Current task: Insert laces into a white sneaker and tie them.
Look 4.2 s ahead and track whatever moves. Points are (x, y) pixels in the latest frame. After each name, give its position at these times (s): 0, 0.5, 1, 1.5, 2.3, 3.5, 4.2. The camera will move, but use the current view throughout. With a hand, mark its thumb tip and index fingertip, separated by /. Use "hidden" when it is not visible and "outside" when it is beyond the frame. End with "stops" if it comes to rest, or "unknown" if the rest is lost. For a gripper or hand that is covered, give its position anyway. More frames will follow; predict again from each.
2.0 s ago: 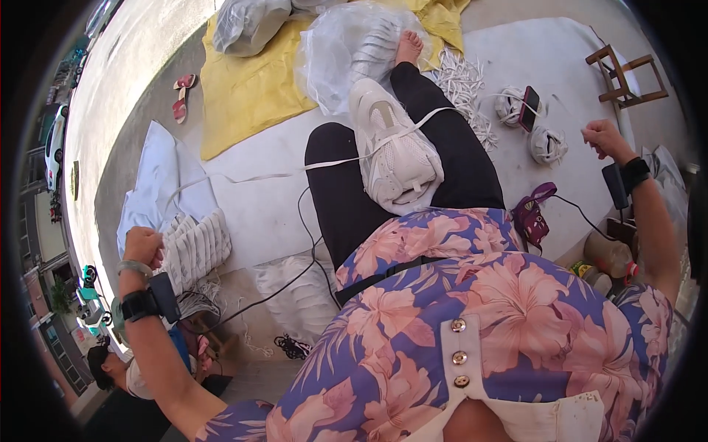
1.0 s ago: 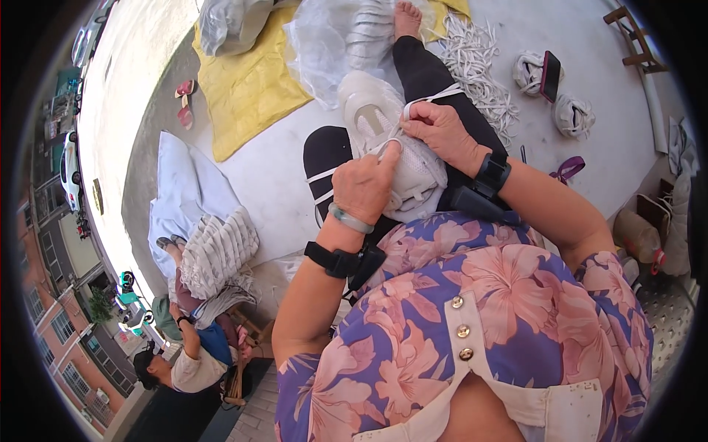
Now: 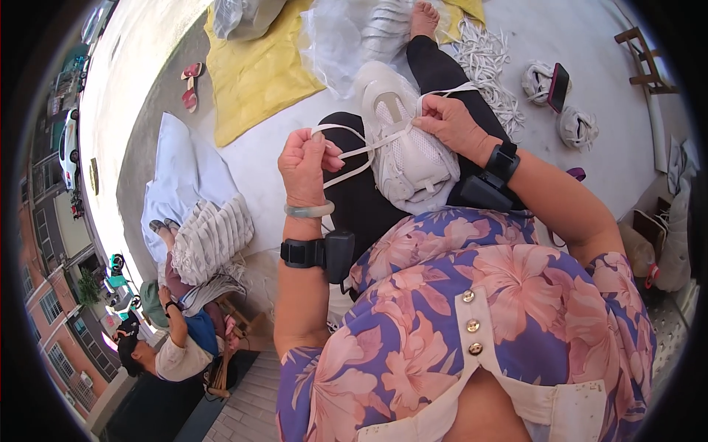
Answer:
white sneaker: (405, 138) (415, 131) (410, 129) (408, 133) (410, 135) (407, 110) (401, 105)
white shoelace: (385, 138) (381, 140) (383, 136) (383, 125) (383, 119) (387, 118) (378, 117)
left hand: (316, 136)/(319, 137) (318, 159)/(323, 160) (373, 146)/(375, 150) (376, 131)/(376, 136) (389, 137)/(377, 126) (395, 141)/(386, 129) (391, 139)/(373, 128)
right hand: (416, 123)/(427, 122) (419, 121)/(435, 122) (411, 176)/(405, 148) (410, 167)/(399, 133) (414, 146)/(400, 122) (405, 135)/(398, 123) (399, 133)/(402, 116)

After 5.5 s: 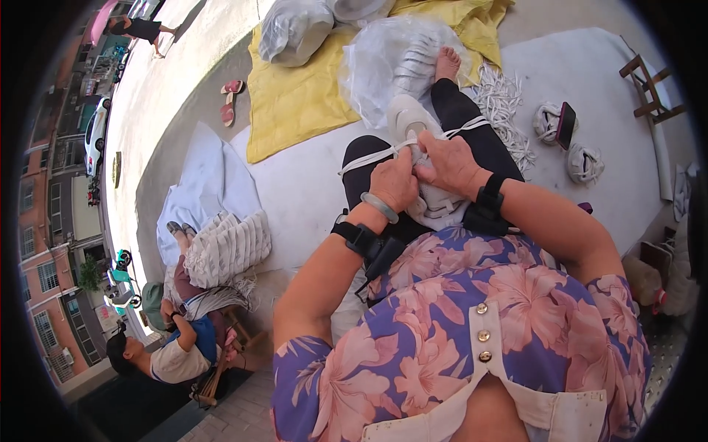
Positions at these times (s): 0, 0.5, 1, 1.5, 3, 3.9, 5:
white sneaker: (423, 155) (420, 155) (420, 172) (419, 174) (431, 160) (422, 165) (425, 165)
white shoelace: (412, 141) (409, 142) (394, 148) (403, 144) (444, 152) (418, 155) (427, 154)
left hand: (410, 173)/(409, 152) (407, 170)/(412, 146) (406, 167)/(414, 156) (404, 161)/(415, 160) (415, 167)/(410, 152) (384, 158)/(377, 153) (407, 154)/(392, 144)
right hand: (421, 167)/(425, 146) (421, 160)/(422, 142) (417, 157)/(414, 149) (421, 167)/(423, 167) (583, 201)/(586, 207) (480, 203)/(495, 198) (539, 189)/(542, 190)

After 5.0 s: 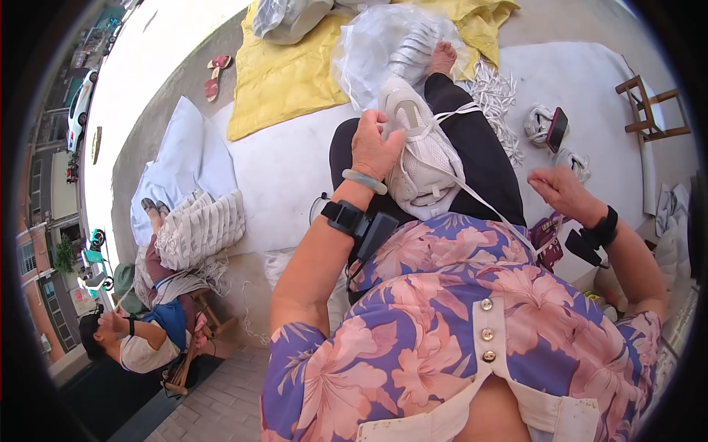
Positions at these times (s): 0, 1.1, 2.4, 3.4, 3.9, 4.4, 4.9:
white shoelace: (423, 138) (438, 138) (435, 134) (443, 137) (444, 138) (425, 139) (404, 148)
left hand: (401, 137)/(386, 126) (433, 146)/(382, 102) (421, 140)/(396, 94) (432, 141)/(433, 137) (439, 145)/(435, 145) (326, 182)/(319, 190) (144, 257)/(150, 258)
right hand: (534, 186)/(537, 187) (449, 146)/(443, 123) (446, 149)/(446, 143) (446, 144)/(438, 142) (454, 144)/(441, 141) (456, 145)/(450, 137) (473, 137)/(466, 140)

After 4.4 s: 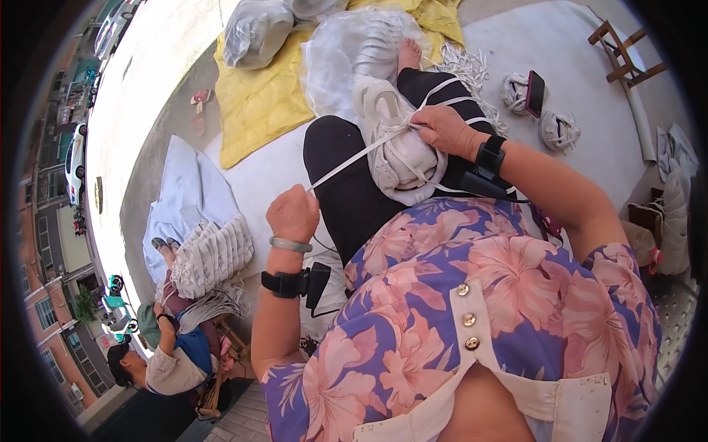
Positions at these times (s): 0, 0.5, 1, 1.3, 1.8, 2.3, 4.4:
white sneaker: (398, 141) (385, 149) stops
white shoelace: (389, 133) (361, 147) (352, 152) (345, 155) (357, 144) (373, 150) (438, 46)
left hand: (307, 194)/(302, 202) (156, 291)/(162, 291) (215, 158)/(224, 161) (233, 126)/(246, 132) (334, 117)/(334, 111) (356, 139)/(362, 138) (399, 119)/(381, 81)
right hand: (421, 131)/(414, 125) (434, 119)/(430, 124) (412, 116)/(405, 115) (394, 133)/(381, 128) (354, 129)/(353, 132) (367, 127)/(362, 128) unknown

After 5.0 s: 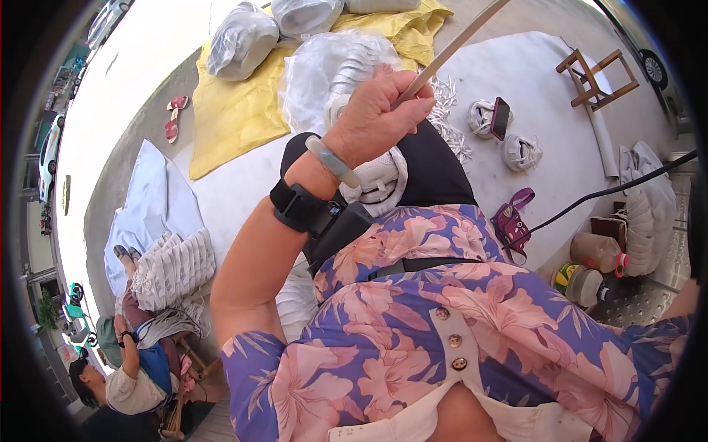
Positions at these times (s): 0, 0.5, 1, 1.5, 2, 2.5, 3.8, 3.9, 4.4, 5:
white sneaker: (371, 171) (371, 171) (355, 138) (353, 138) (353, 144) (357, 141) (358, 154) stops
white shoelace: (426, 77) (406, 174) (406, 170) (392, 171) (369, 158) (369, 140) (363, 150) (376, 143) (355, 141) (343, 144)
left hand: (428, 105)/(430, 105) (402, 186)/(392, 203) (406, 178)/(402, 194) (428, 198)/(416, 209) (417, 205)/(402, 211) (435, 186)/(440, 182) (346, 183)/(345, 160) (353, 170)/(347, 157) (279, 192)/(277, 191) (115, 252)/(115, 250)
right hand: (499, 196)/(490, 191) (410, 95)/(421, 96) (333, 137)/(349, 127) (342, 125)/(360, 118) (388, 177)/(388, 147) (381, 170)/(387, 168) (411, 149)/(402, 141) (430, 143)/(424, 135) (487, 113)/(480, 105) unknown

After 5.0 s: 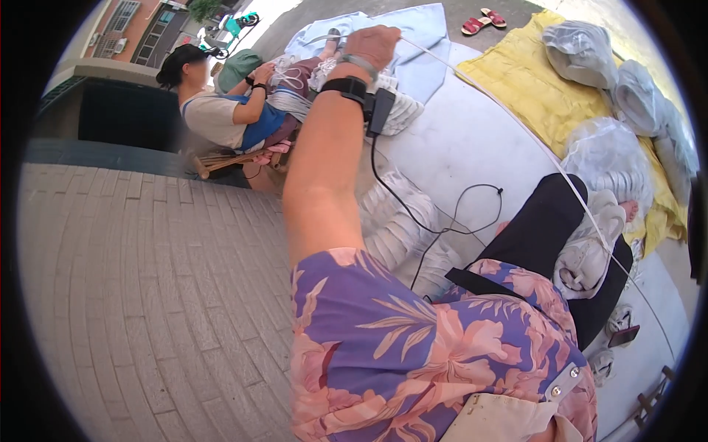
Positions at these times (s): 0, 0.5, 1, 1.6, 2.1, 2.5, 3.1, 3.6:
white shoelace: (600, 234) (625, 244) (597, 248) (604, 236) (601, 236) stops
left hand: (392, 38)/(391, 37) (316, 8)/(312, 15) (561, 234)/(552, 239) (600, 234)/(596, 233) (592, 216)/(589, 223) (587, 218)/(590, 219) (590, 218)/(590, 220) (592, 222)/(592, 223)

